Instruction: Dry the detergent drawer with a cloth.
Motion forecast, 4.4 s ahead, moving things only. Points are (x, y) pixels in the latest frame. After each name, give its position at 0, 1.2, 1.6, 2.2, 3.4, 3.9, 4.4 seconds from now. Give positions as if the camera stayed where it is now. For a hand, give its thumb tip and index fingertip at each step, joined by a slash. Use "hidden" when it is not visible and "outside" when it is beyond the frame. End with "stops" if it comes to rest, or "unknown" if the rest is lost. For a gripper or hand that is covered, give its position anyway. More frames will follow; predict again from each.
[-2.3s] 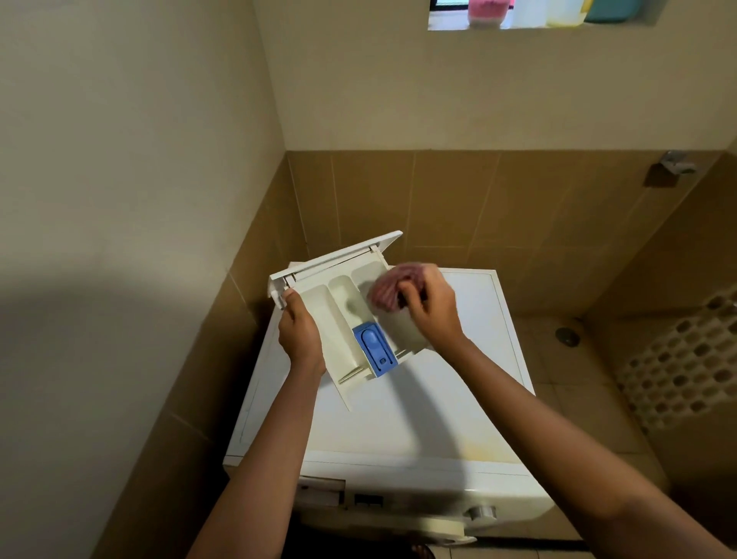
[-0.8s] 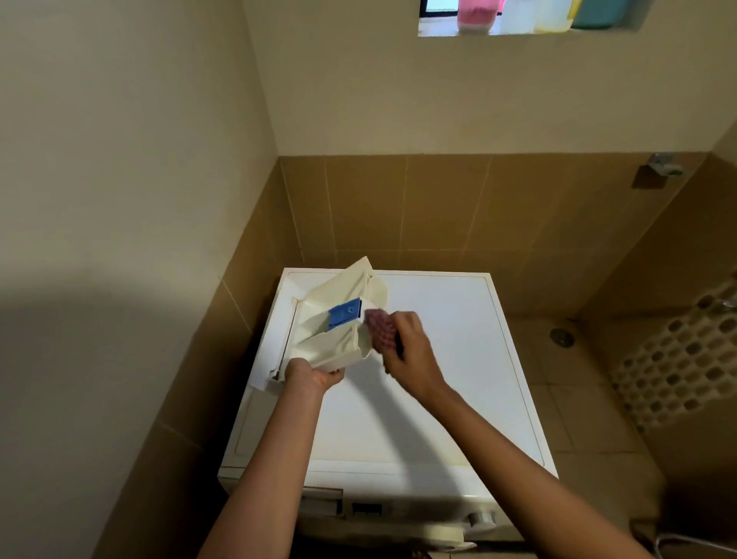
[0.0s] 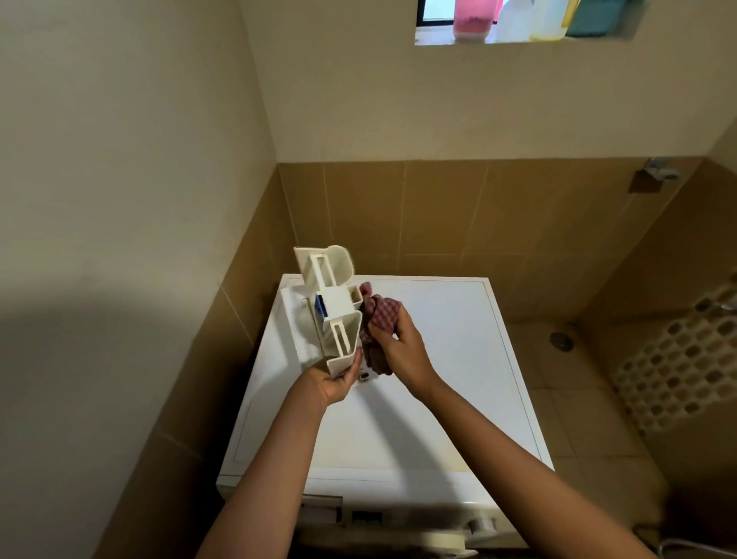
white detergent drawer with blue insert: (328, 311) hidden hidden (340, 342) (320, 310) (320, 298) (329, 301)
red checkered cloth: (379, 319) (356, 276) (362, 290) (359, 283) (363, 305) (366, 292) (379, 352)
right hand: (371, 322)/(371, 311) (355, 275)/(357, 274) (359, 295)/(362, 294) (363, 285)/(362, 286) (357, 303)/(361, 300) (349, 302)/(366, 265) (334, 289)/(353, 281)

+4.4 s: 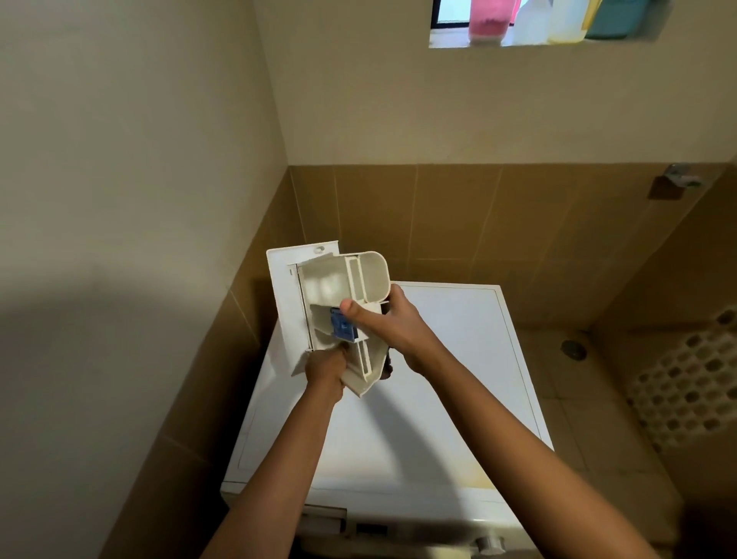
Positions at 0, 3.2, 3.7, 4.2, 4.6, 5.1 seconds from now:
white detergent drawer with blue insert: (337, 309) (333, 324) (303, 310) (323, 301) (327, 340) (290, 324)
red checkered cloth: (387, 364) (390, 286) (402, 346) (322, 340) (321, 313) (380, 417)
right hand: (343, 299)/(362, 290) (386, 287)/(380, 281) (402, 321)/(383, 317) (327, 332)/(322, 318) (323, 315)/(323, 298) (384, 390)/(373, 389)

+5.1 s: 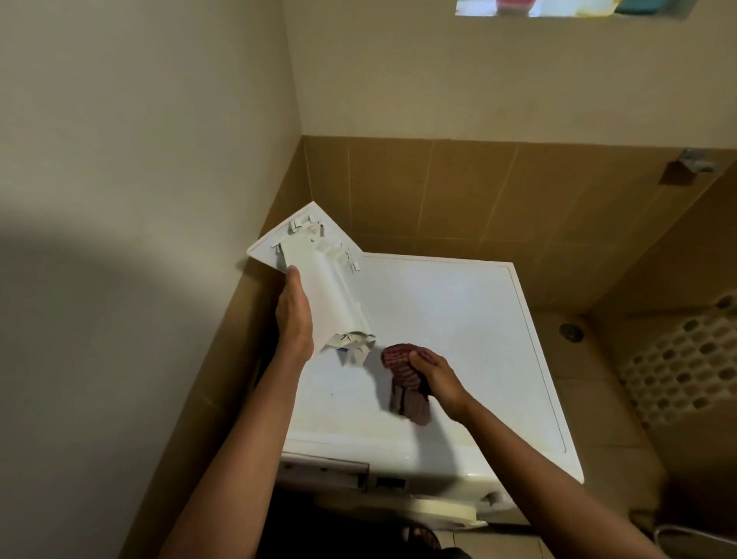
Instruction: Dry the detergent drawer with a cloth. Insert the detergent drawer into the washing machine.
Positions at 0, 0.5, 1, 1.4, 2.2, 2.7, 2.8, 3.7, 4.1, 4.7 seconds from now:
white detergent drawer with blue insert: (322, 286) (333, 315) (360, 373) (383, 532) outside outside outside outside outside outside
red checkered cloth: (405, 378) (416, 384) stops
left hand: (296, 265)/(312, 271) (313, 296)/(315, 297) (323, 357)/(329, 363) outside/(344, 538) outside outside outside outside outside outside
right hand: (409, 354)/(397, 352) (418, 370)/(421, 376) (471, 325)/(439, 349) (468, 459)/(457, 478) outside outside outside (398, 474)/(377, 439) (405, 469)/(379, 437) (404, 468)/(379, 438)

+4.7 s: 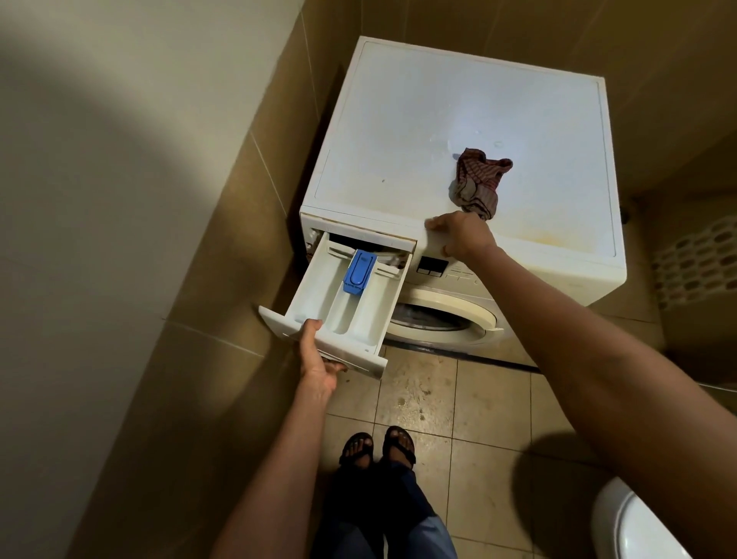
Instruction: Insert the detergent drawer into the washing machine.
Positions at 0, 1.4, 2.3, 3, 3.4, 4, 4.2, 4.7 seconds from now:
white detergent drawer with blue insert: (341, 302) (339, 300) (335, 298) (338, 301) (337, 301) (340, 291) (342, 288) (342, 285)
left hand: (327, 320)/(323, 324) (334, 315)/(332, 320) (316, 304)/(310, 323) (323, 318)/(318, 327) (322, 319)/(317, 329) (328, 298)/(319, 310) (331, 289)/(324, 302) (330, 283)/(326, 302)

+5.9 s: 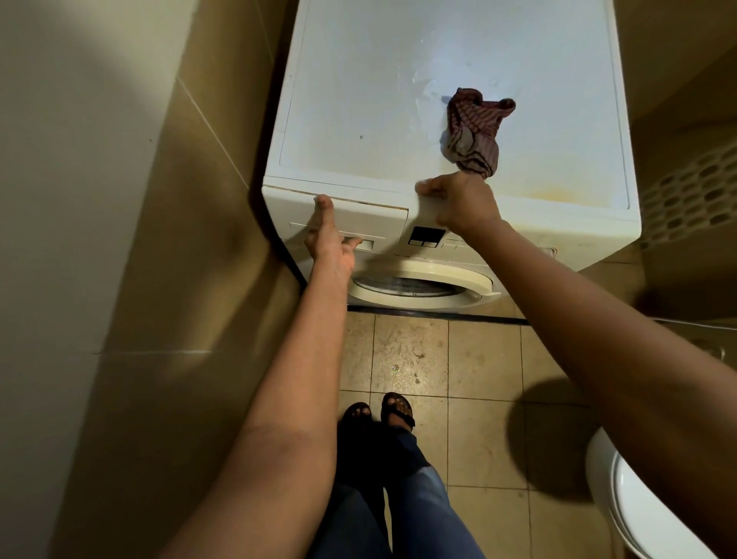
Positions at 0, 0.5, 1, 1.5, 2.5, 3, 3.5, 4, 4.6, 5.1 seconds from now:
white detergent drawer with blue insert: (340, 224) (341, 223) (341, 223) (345, 223) (331, 260) (328, 274) (330, 266) (335, 238) (340, 222) (338, 224)
left hand: (330, 195)/(332, 206) (332, 187)/(333, 202) (329, 187)/(334, 205) (349, 192)/(346, 203) (329, 273)/(330, 274) (323, 302)/(331, 296) (324, 285)/(334, 286) (334, 229)/(336, 236) (337, 198)/(344, 208) (340, 195)/(339, 217)
right hand: (448, 213)/(421, 187) (449, 210)/(421, 187) (446, 210)/(420, 187) (445, 209)/(419, 186) (443, 231)/(421, 186) (440, 249)/(425, 183) (441, 251)/(425, 183) (439, 255)/(426, 183) (441, 253)/(425, 183) (434, 256)/(427, 183)

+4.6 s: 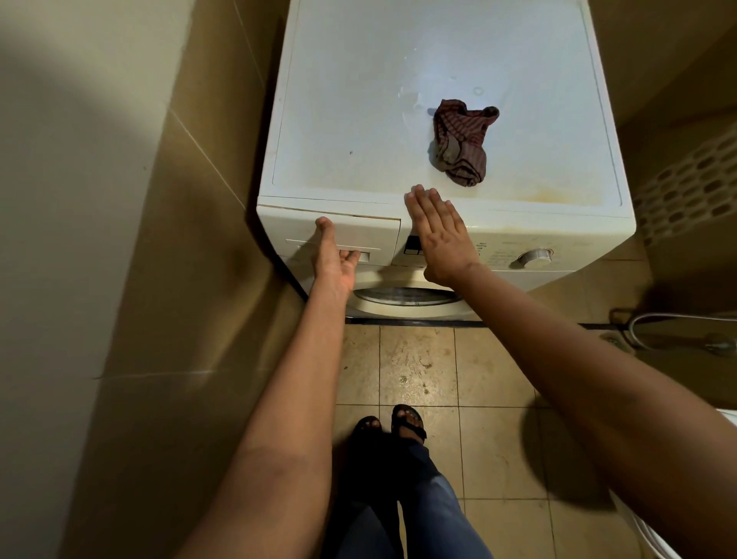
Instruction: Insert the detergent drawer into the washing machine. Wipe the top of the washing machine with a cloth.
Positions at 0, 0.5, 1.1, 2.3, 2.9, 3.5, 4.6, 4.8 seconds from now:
white detergent drawer with blue insert: (335, 236) (333, 239) (356, 220) stops
red checkered cloth: (462, 141) (462, 141) (462, 141) (485, 99) (471, 135) (477, 124) (504, 148) (492, 158)
left hand: (331, 213)/(338, 223) (333, 211)/(335, 231) (394, 217)/(387, 223) (433, 137)/(430, 167) (437, 132)/(433, 133) (432, 98)/(427, 75) (488, 80)/(480, 92) (482, 108)/(474, 117)
right hand: (436, 261)/(416, 193) (430, 264)/(417, 193) (436, 225)/(420, 193) (523, 81)/(505, 73) (503, 99)/(494, 86) (500, 98)/(487, 83) (559, 108)/(550, 108) (525, 130)/(521, 130)

